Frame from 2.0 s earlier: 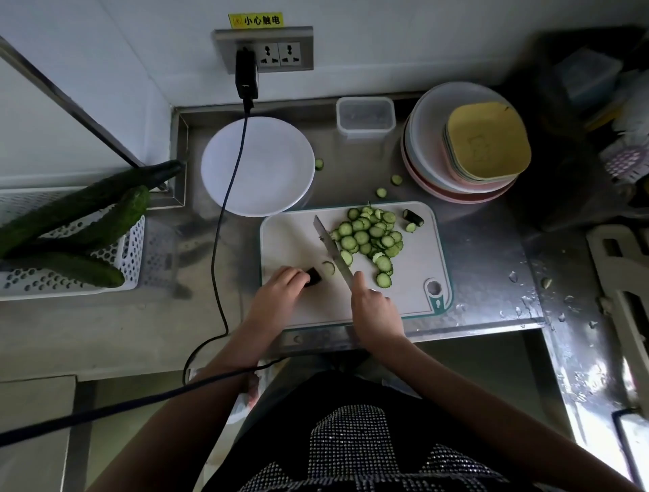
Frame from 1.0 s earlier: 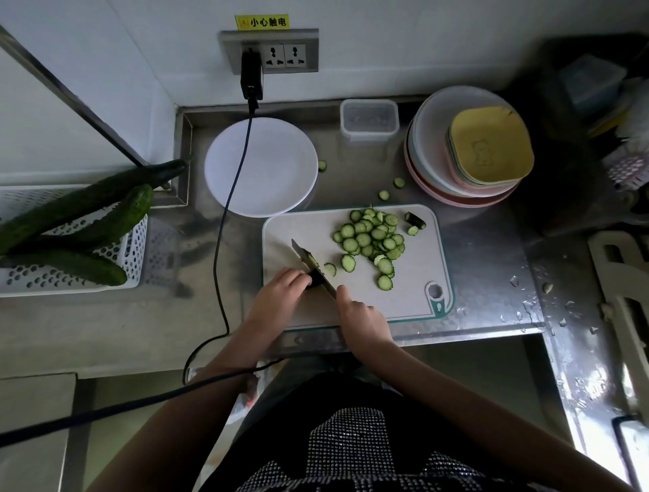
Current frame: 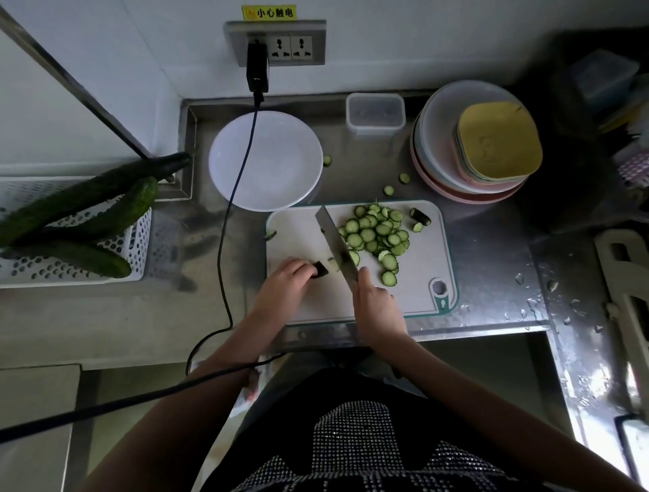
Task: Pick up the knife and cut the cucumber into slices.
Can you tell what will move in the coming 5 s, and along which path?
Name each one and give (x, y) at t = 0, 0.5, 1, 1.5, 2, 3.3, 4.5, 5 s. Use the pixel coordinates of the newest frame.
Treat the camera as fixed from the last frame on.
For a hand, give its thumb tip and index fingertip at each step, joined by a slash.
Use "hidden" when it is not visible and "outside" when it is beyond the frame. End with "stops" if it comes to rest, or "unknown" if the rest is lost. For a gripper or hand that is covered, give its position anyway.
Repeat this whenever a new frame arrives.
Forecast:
kitchen knife with black handle: (341, 254) (333, 262) (331, 263) (328, 268) (331, 263) (324, 275) stops
right hand: (360, 286)/(360, 282) (353, 292)/(354, 288) (353, 295)/(352, 284) (356, 304)/(349, 284) (352, 295)/(353, 286) (366, 313)/(349, 293) (364, 309)/(348, 288) (349, 300)/(348, 290)

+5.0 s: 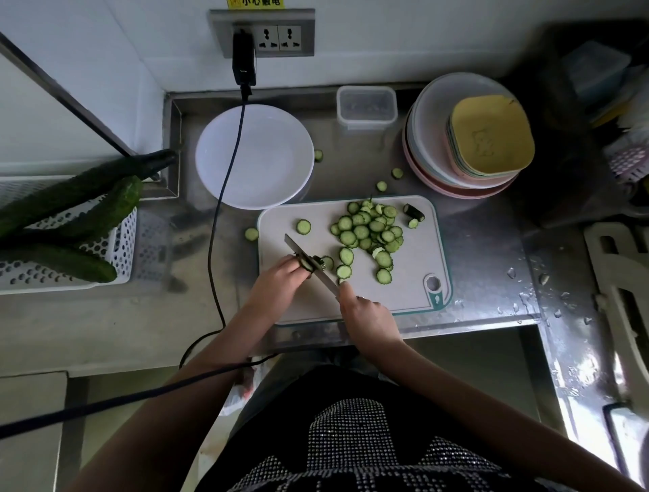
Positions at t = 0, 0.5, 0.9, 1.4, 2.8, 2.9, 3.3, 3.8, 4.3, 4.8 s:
kitchen knife with black handle: (319, 272) (319, 271) (330, 269) (320, 274) (385, 261) (384, 259) (397, 267) (409, 271) (396, 268) (435, 259)
left hand: (303, 276)/(307, 275) (302, 276)/(310, 275) (300, 278)/(307, 279) (298, 279)/(304, 283) (347, 257)/(351, 253) (345, 260)/(345, 258) (373, 269)/(384, 240) (340, 259)/(330, 225) (351, 207)/(372, 216) (336, 232)/(335, 220)
right hand: (344, 299)/(343, 289) (355, 307)/(342, 290) (353, 300)/(352, 293) (347, 302)/(345, 293) (389, 282)/(402, 267) (392, 281)/(403, 264) (412, 281)/(420, 267) (430, 289)/(440, 283) (404, 257)/(409, 276) (443, 260)/(437, 266)

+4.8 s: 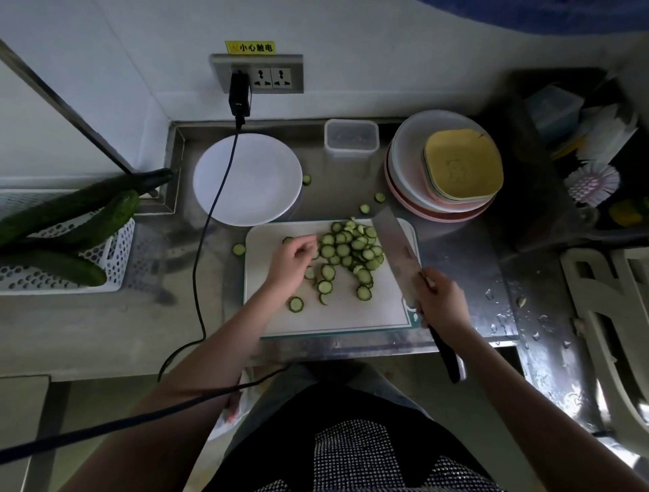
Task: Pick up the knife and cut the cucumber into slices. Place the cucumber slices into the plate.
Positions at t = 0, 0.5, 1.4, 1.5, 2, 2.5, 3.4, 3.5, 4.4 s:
kitchen knife with black handle: (409, 276) (390, 259) (410, 280) (413, 280) (430, 292) (405, 280) stops
cucumber slice: (238, 250) (238, 250) (239, 249) (240, 249) (278, 254) hidden hidden hidden hidden
cucumber slice: (379, 197) (379, 197) (379, 197) (379, 197) (379, 197) (379, 197) hidden hidden (350, 206)
left hand: (317, 248)/(317, 237) (311, 324)/(293, 272) (233, 264)/(228, 241) (233, 261)/(232, 248) (278, 265)/(269, 255) (296, 259)/(305, 242) (316, 216)/(323, 196) (307, 200)/(316, 176) (322, 177)/(326, 180)
right hand: (416, 276)/(411, 283) (399, 271)/(396, 252) (421, 287)/(419, 296) (427, 290)/(424, 299) (441, 294)/(435, 304) (413, 271)/(420, 279) (364, 206)/(372, 192) (353, 211)/(369, 189) (345, 208)/(352, 205)

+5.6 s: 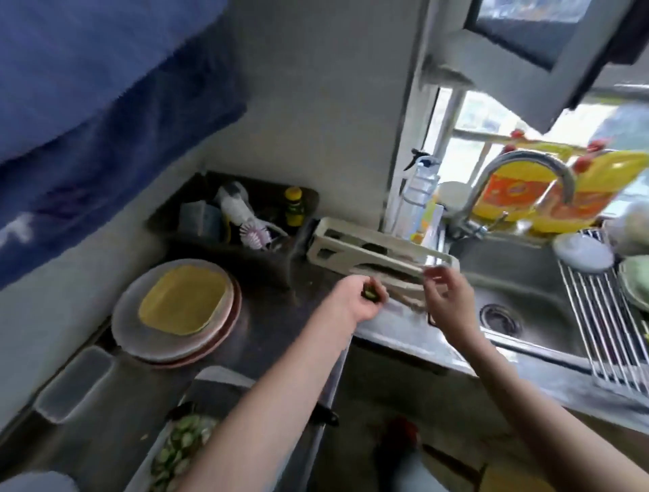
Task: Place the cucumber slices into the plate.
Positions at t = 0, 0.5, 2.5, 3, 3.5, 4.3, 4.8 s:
small handful of cucumber slices: (370, 293) (508, 240) hidden hidden hidden hidden hidden
left hand: (369, 282)/(377, 279) (502, 225)/(525, 223) (509, 201)/(525, 205) (501, 227)/(494, 244) (467, 239)/(487, 253) outside outside
right hand: (426, 280)/(421, 276) (512, 217)/(511, 208) unknown

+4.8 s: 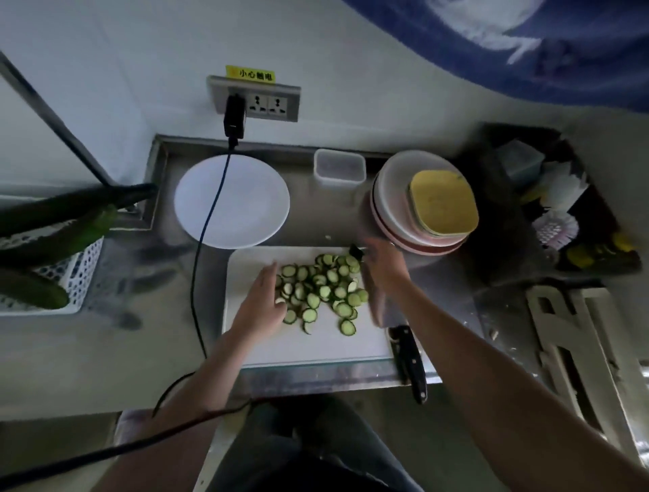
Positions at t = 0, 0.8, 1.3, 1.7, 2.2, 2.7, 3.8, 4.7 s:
dark cucumber end: (356, 252) (359, 274) (361, 290) (364, 291) (369, 280) (378, 269) (391, 263) (391, 263)
left hand: (280, 300)/(275, 259) (296, 296)/(286, 259) (300, 298)/(291, 260) (363, 297)/(366, 280) (348, 278)/(354, 258) (346, 267)/(351, 245) (287, 280)/(289, 259) (289, 291)/(280, 262)
right hand: (371, 257)/(364, 242) (352, 266)/(353, 248) (375, 269)/(372, 253) (372, 281)/(366, 273) (372, 288)/(363, 271) (383, 275)/(384, 263) (357, 289)/(349, 278) (350, 286)/(349, 269)

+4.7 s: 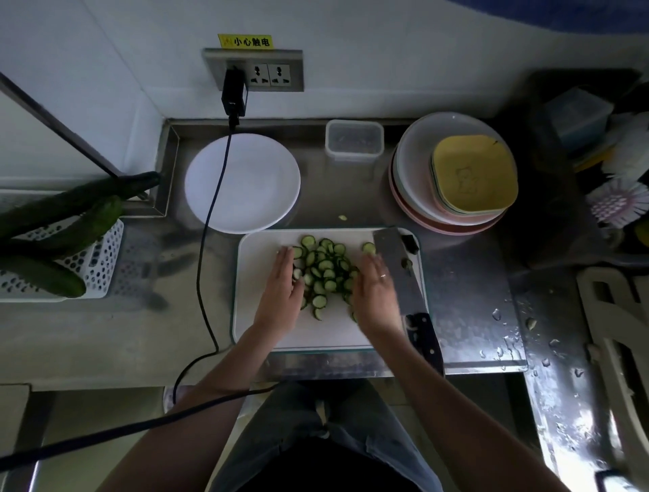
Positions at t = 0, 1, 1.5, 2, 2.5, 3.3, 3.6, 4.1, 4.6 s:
round white plate: (242, 184) (236, 197) (252, 229) (406, 267) outside outside outside outside outside
left hand: (298, 277)/(289, 247) (230, 236)/(239, 229) (250, 285)/(242, 244) (363, 254)/(359, 243) outside outside outside outside outside
right hand: (361, 272)/(361, 253) (317, 244)/(313, 241) (298, 241)/(300, 235) (462, 305)/(447, 312) outside outside outside outside outside

